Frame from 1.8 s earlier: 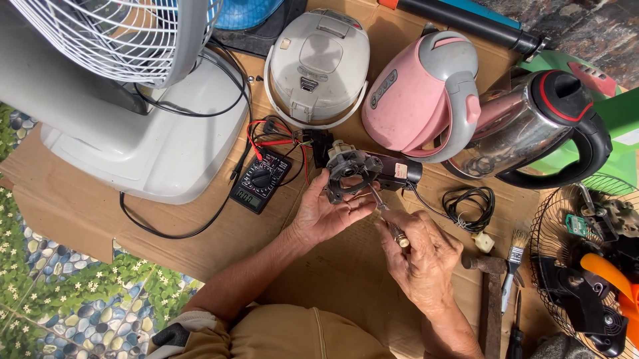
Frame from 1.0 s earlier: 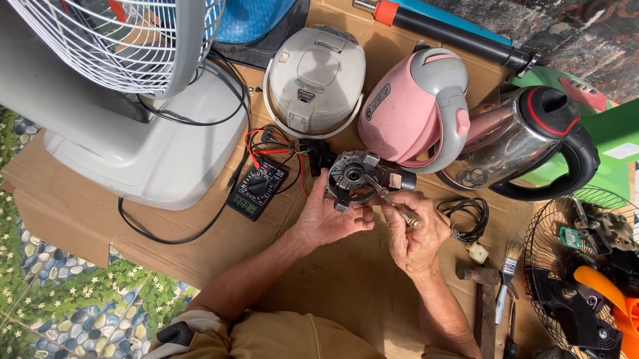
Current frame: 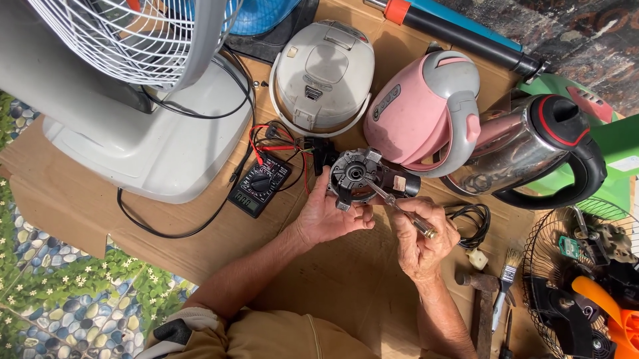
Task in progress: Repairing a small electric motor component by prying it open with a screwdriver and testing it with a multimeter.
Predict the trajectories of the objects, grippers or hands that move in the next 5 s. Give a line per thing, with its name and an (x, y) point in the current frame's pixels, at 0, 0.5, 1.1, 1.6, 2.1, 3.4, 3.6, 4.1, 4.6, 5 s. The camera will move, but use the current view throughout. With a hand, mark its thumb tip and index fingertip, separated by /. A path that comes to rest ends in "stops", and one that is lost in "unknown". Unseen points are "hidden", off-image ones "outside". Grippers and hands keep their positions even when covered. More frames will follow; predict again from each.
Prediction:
small metal electric motor housing: (356, 177) (359, 179) (357, 178) (359, 180) (359, 180) (362, 183) stops
clear-handled screwdriver: (402, 211) (400, 213) (397, 214) (385, 216) (375, 218) (395, 211) (398, 215) (405, 213) (383, 226) (380, 223)
left hand: (323, 166)/(376, 189) (324, 167)/(374, 194) (323, 167)/(374, 189) (322, 166)/(374, 192) (324, 166)/(367, 188) (329, 172)/(377, 193) (329, 172)/(376, 192) (333, 172)/(380, 195) stops
right hand: (397, 212)/(402, 205) (388, 215)/(393, 207) (384, 216)/(390, 211) (371, 214)/(376, 208) (360, 218)/(365, 208) (381, 210)/(387, 204) (386, 213)/(392, 205) (399, 215)/(402, 207) (367, 224)/(369, 217) (367, 225)/(370, 216)

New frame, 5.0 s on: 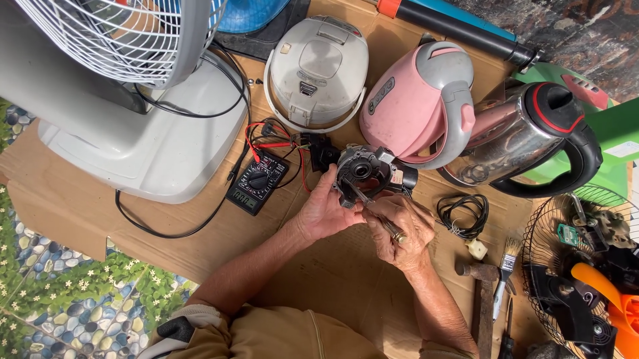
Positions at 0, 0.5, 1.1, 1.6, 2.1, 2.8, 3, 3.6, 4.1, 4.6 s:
small metal electric motor housing: (362, 174) (358, 170) (359, 171) (364, 176) (359, 190) (348, 203) (347, 208) (406, 260) (433, 257) (476, 251)
clear-handled screwdriver: (377, 212) (373, 212) (379, 217) (386, 213) (437, 226) (439, 258) (472, 287) (429, 285) (418, 281) (464, 273)
left hand: (331, 161)/(371, 178) (328, 161)/(370, 173) (326, 157)/(368, 180) (336, 165)/(374, 185) (358, 193)/(383, 198) (373, 212)/(390, 190) (375, 216)/(385, 202) (388, 263)/(392, 264) (397, 283)/(396, 246) (396, 281)/(409, 239)
right hand: (364, 214)/(367, 205) (357, 214)/(357, 207) (364, 207)/(366, 201) (366, 206)/(370, 201) (429, 221)/(430, 214) (436, 260)/(442, 251) (478, 281)/(473, 271) (399, 283)/(420, 258) (420, 287)/(439, 253) (468, 262)/(483, 246)

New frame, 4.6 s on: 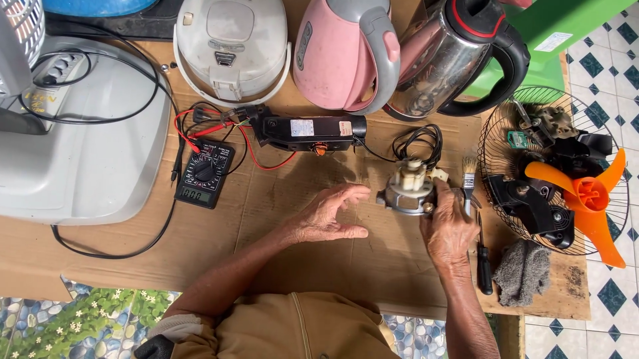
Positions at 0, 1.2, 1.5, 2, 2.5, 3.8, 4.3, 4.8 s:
small metal electric motor housing: (411, 189) (505, 159) (497, 160) stops
clear-handled screwdriver: (428, 207) hidden hidden (330, 213) (242, 180) (306, 180) (284, 162) (278, 208)
black digital multimeter: (205, 173) (205, 173) (205, 173) (209, 171) (214, 181) (294, 213) (207, 149) (192, 132)
red test probe with lead: (208, 131) (208, 131) (208, 131) (208, 131) (208, 131) (208, 131) (245, 194) (287, 250)
left hand: (366, 235)/(369, 191) (361, 217)/(357, 204) (319, 200)/(306, 181) (225, 196)/(186, 166) (236, 202)/(191, 175) (268, 229)/(269, 192) (228, 188)/(173, 153) (208, 168)/(162, 150)
right hand: (430, 196)/(439, 177) (501, 175)/(529, 174) (512, 175)/(537, 179) (318, 216)/(314, 204) (242, 196)/(239, 204) (303, 209)/(282, 189) (268, 183)/(259, 157) (264, 225)/(274, 218)

